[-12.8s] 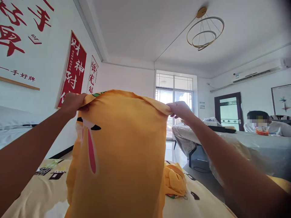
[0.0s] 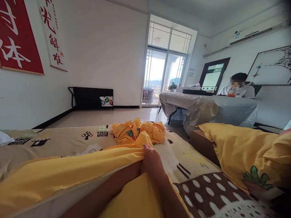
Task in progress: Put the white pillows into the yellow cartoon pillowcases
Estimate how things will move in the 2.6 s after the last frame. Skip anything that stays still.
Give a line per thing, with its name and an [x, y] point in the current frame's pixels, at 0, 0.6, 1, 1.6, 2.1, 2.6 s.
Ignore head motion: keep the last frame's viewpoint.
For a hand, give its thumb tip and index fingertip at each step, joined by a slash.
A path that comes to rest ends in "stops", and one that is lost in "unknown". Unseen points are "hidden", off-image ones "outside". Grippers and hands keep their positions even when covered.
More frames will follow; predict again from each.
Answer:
yellow cartoon pillowcase: [98, 170] [95, 167] [95, 168] [95, 171] [92, 172] [92, 169]
right hand: [149, 156]/[141, 150] [144, 154]/[138, 151] [147, 155]/[140, 145] [145, 159]/[141, 148] [148, 162]/[141, 148] [146, 159]/[143, 151]

